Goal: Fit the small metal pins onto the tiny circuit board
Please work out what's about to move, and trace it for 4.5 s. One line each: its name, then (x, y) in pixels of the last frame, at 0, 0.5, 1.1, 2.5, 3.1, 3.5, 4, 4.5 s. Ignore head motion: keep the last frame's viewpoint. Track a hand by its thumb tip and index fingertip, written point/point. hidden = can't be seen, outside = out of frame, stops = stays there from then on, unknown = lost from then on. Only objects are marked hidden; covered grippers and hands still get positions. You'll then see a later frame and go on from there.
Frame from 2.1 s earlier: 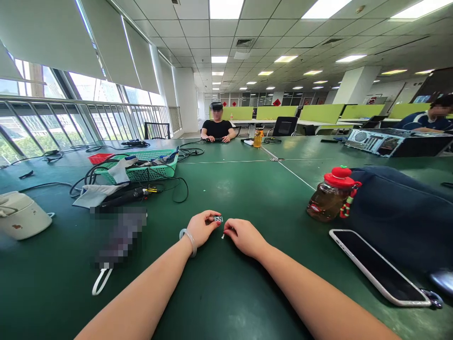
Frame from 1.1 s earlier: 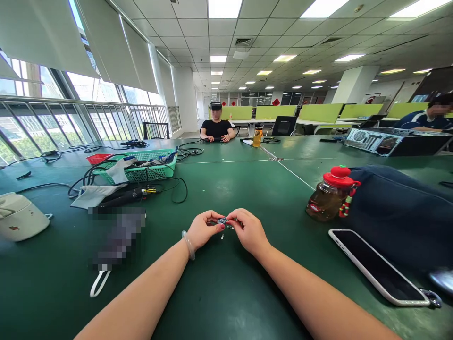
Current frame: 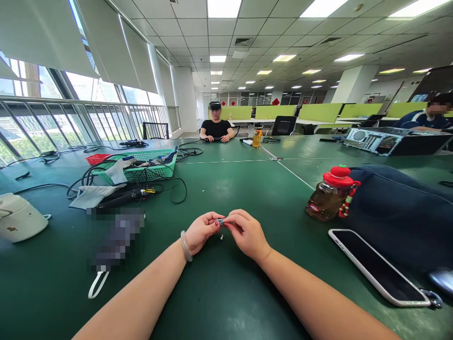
tiny blue circuit board: (220, 221) (215, 213) (218, 218) (223, 227) stops
left hand: (222, 223)/(224, 219) (216, 212)/(217, 211) (222, 219)/(220, 215) (228, 234)/(226, 228) (226, 227)/(226, 219) stops
right hand: (229, 222)/(223, 223) (223, 235)/(219, 226) (224, 235)/(224, 237) (226, 226)/(225, 228) (237, 222)/(234, 224) (230, 229)/(231, 230) (230, 229)/(231, 232) (238, 231)/(233, 233)

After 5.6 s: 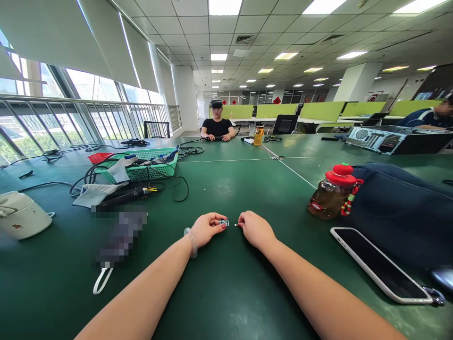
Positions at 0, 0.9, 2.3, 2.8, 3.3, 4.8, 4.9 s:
left hand: (226, 228)/(227, 220) (228, 229)/(227, 223) (177, 212)/(182, 209) (172, 213)/(173, 212) unknown
right hand: (241, 223)/(240, 226) (229, 222)/(227, 224) (231, 224)/(230, 225) (232, 223)/(230, 226) (232, 224)/(230, 226) (230, 226)/(230, 229) (232, 222)/(232, 225)

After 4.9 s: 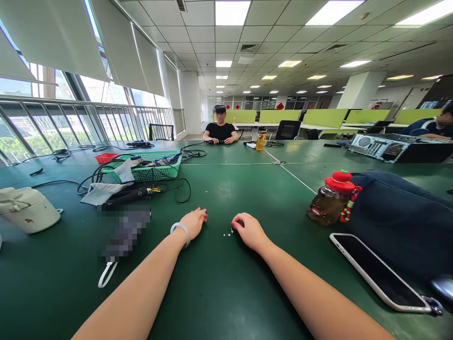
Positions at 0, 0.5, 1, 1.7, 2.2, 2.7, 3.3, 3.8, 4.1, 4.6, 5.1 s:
left hand: (205, 216)/(208, 223) (221, 220)/(225, 220) (225, 225)/(228, 216) (226, 228)/(229, 215) (228, 230)/(230, 215) (226, 230)/(230, 214) (225, 230)/(230, 210) (224, 231)/(230, 211) (225, 232)/(231, 210) (226, 232)/(231, 209) (221, 228)/(229, 213)
right hand: (233, 224)/(232, 227) (228, 227)/(228, 229) (230, 223)/(227, 222) (230, 224)/(229, 217) (231, 225)/(226, 217) (231, 226)/(227, 218) (231, 225)/(227, 217) (232, 227)/(227, 217) (230, 228)/(226, 218) (230, 229)/(225, 219) (233, 229)/(242, 238)

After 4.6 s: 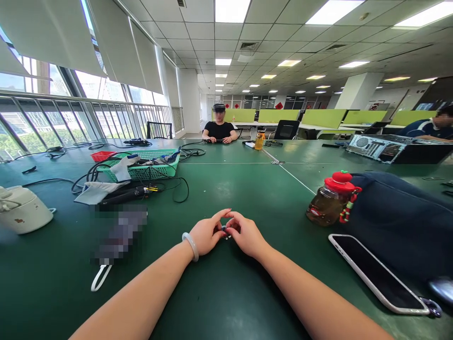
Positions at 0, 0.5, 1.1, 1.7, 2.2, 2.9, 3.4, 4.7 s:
tiny blue circuit board: (224, 228) (217, 224) (214, 223) (217, 220) (220, 224) stops
left hand: (225, 232)/(230, 210) (220, 228)/(228, 213) (217, 226)/(224, 221) (219, 223)/(224, 219) (223, 226)/(226, 224) (222, 230)/(226, 227) stops
right hand: (229, 229)/(224, 219) (233, 229)/(241, 239) (231, 235)/(232, 234) (226, 223)/(228, 231) (228, 227)/(226, 230) (227, 232)/(226, 236) stops

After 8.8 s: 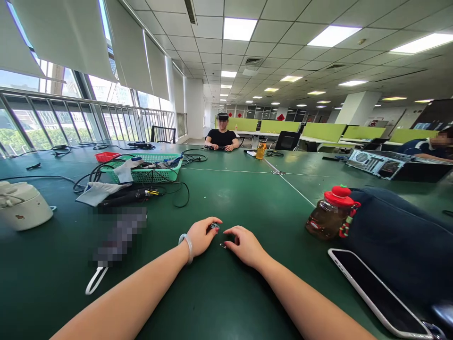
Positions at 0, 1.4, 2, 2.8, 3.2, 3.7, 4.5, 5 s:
tiny blue circuit board: (215, 227) (217, 237) stops
left hand: (217, 229)/(222, 225) (223, 245)/(219, 235) (220, 242)/(221, 233) (226, 239)/(225, 233) (220, 237)/(221, 230) stops
right hand: (226, 242)/(223, 235) (232, 232)/(223, 233) (231, 235)/(226, 235) (228, 235)/(221, 235) (233, 238)/(229, 238) (230, 246)/(229, 248) (240, 252)/(235, 245) (233, 243)/(230, 245)

